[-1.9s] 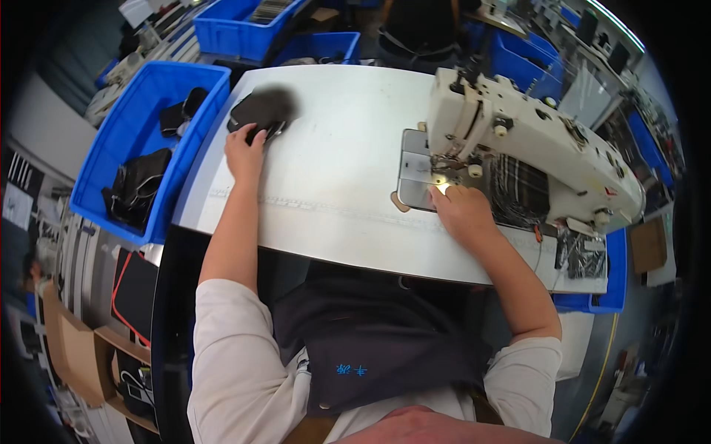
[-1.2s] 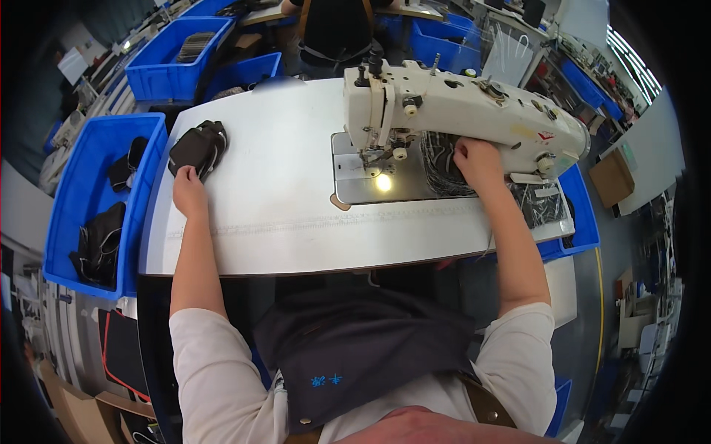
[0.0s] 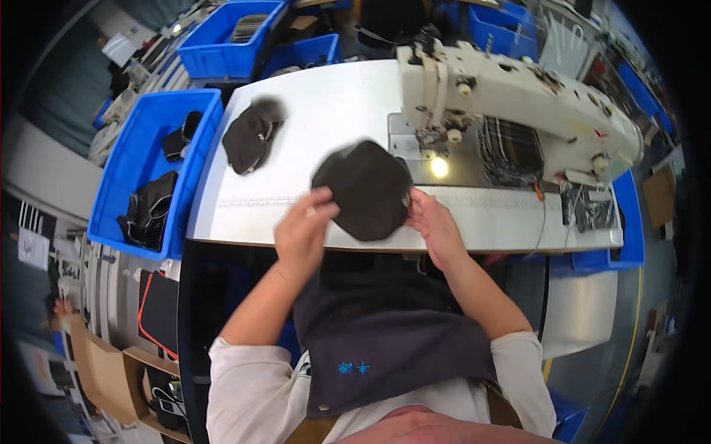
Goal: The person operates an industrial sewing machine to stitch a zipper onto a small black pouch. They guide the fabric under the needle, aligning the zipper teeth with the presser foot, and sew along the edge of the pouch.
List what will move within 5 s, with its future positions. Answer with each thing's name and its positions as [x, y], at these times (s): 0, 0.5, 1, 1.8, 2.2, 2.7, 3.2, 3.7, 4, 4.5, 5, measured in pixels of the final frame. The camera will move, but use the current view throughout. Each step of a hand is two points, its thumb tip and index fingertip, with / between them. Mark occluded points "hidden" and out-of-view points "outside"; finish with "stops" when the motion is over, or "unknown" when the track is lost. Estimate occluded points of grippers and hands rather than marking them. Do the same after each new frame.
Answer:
black zippered pouch: [362, 190] [387, 254] [403, 291] [387, 271] [384, 266] [387, 262] [341, 238] [371, 201] stops
plaid fabric panel: [383, 193] [385, 192] [385, 192] [385, 192] [385, 192] [385, 192] [385, 194] [405, 223] [412, 221] [409, 188] hidden
left hand: [326, 213]/[332, 206] [367, 229]/[371, 217] [393, 265]/[389, 266] [337, 245]/[355, 241] [360, 228]/[375, 238] [381, 231]/[381, 234] [338, 185]/[337, 191] [395, 160]/[392, 162] [399, 163]/[396, 164] [398, 171]/[400, 170] [401, 174]/[400, 174]
right hand: [418, 197]/[399, 190] [402, 249]/[390, 232] [397, 264]/[400, 272] [418, 263]/[391, 264] [408, 273]/[401, 267] [403, 267]/[406, 266] [409, 193]/[409, 182] [412, 209]/[413, 199] [414, 202]/[412, 196] [418, 221]/[417, 215] [417, 224]/[413, 214]

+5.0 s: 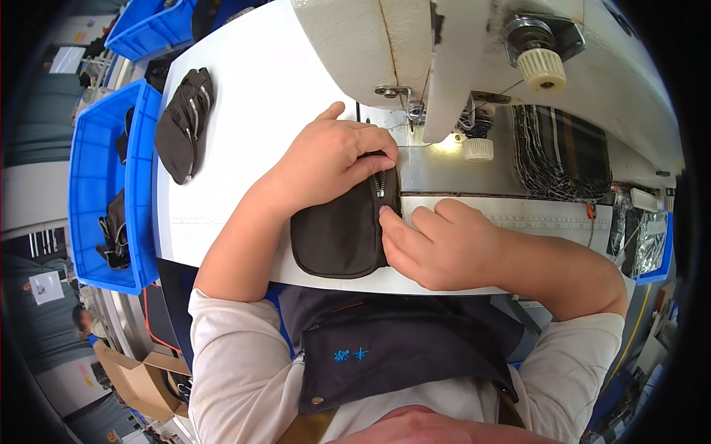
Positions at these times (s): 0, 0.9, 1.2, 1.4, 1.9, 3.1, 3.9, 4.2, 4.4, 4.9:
black zippered pouch: [340, 219] [348, 216] [349, 216] [348, 216] [348, 218] [371, 151] [359, 130] [359, 124] [357, 116] [361, 112]
left hand: [384, 162]/[384, 160] [378, 153]/[375, 147] [378, 154]/[375, 148] [379, 154]/[375, 147] [377, 155]/[368, 146] [376, 148]/[387, 113] [379, 185]/[402, 153] [383, 186]/[405, 151] [384, 170]/[406, 136] [385, 147]/[399, 126]
right hand: [409, 245]/[403, 232] [409, 245]/[408, 230] [410, 246]/[408, 228] [409, 245]/[409, 228] [413, 248]/[410, 226] [441, 183]/[432, 172] [440, 199]/[421, 176] [442, 195]/[422, 174] [443, 190]/[424, 163] [435, 180]/[423, 158]

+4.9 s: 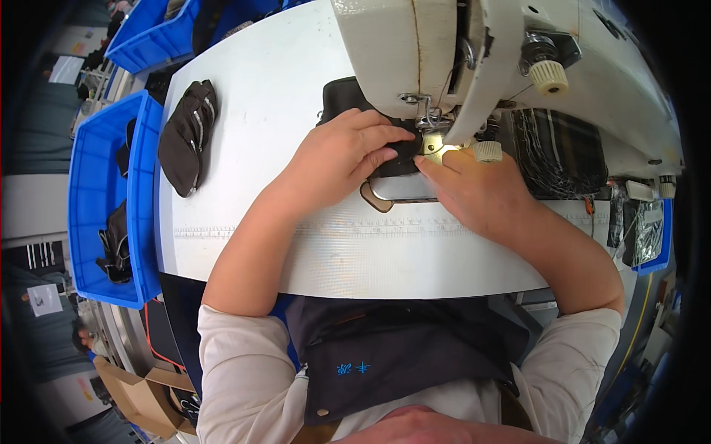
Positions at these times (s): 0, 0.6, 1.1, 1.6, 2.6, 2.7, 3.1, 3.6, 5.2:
black zippered pouch: [367, 122] [371, 111] [368, 114] [368, 120] [368, 123] [368, 123] [363, 116] [362, 114] [351, 117]
left hand: [391, 156]/[405, 136] [393, 146]/[399, 121] [392, 146]/[403, 126] [397, 152]/[405, 130] [402, 159]/[408, 150] [403, 160]/[410, 152] [401, 150]/[407, 141] [394, 143]/[402, 132] [393, 166]/[395, 143]
right hand: [440, 187]/[428, 166] [426, 142]/[428, 135] [427, 148]/[433, 147] [429, 144]/[421, 134] [437, 189]/[433, 180] [440, 191]/[433, 183] [442, 184]/[433, 171] [435, 181]/[415, 154] [437, 177]/[419, 151]

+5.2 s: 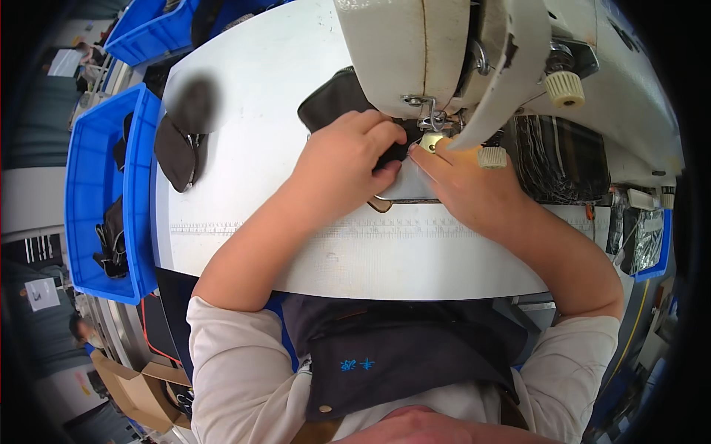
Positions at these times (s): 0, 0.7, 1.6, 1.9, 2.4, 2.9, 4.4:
black zippered pouch: [350, 114] [349, 113] [348, 114] [348, 113] [346, 114] [346, 125] [351, 131]
left hand: [392, 165]/[395, 141] [388, 153]/[399, 144] [391, 163]/[407, 146] [393, 168]/[405, 152] [394, 158]/[405, 135] [405, 161]/[408, 135] [402, 187]/[410, 154]
right hand: [437, 177]/[419, 150] [438, 180]/[416, 152] [440, 184]/[414, 157] [441, 180]/[420, 160] [435, 182]/[420, 162] [447, 179]/[430, 161] [448, 187]/[432, 172]

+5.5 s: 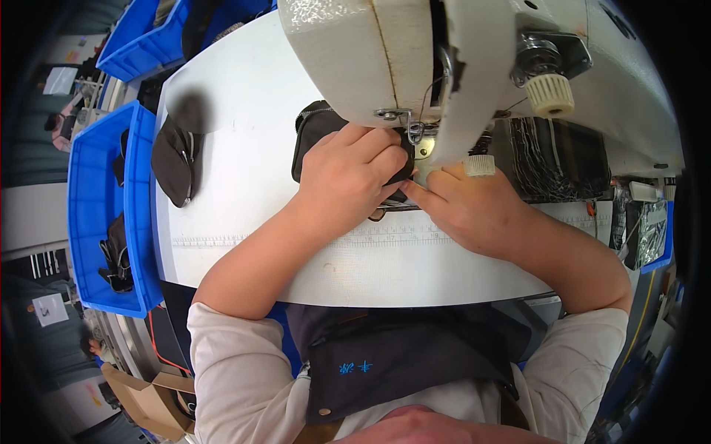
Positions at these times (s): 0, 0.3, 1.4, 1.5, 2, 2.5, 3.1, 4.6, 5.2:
black zippered pouch: [344, 144] [346, 145] [349, 150] [346, 147] [347, 138] [344, 132] [350, 128] stops
left hand: [388, 182]/[399, 159] [388, 191]/[405, 164] [386, 202]/[415, 166] [383, 195]/[414, 160] [386, 185]/[404, 156] [388, 173]/[403, 145] [395, 151]/[392, 132] [399, 147]/[408, 128] [393, 145]/[399, 128]
right hand: [435, 205]/[411, 184] [436, 209]/[410, 186] [446, 208]/[427, 188] [445, 201]/[426, 181] [445, 197]/[421, 174] [440, 182]/[421, 163] [425, 156]/[434, 150] [424, 146]/[429, 143] [427, 154]/[435, 153]

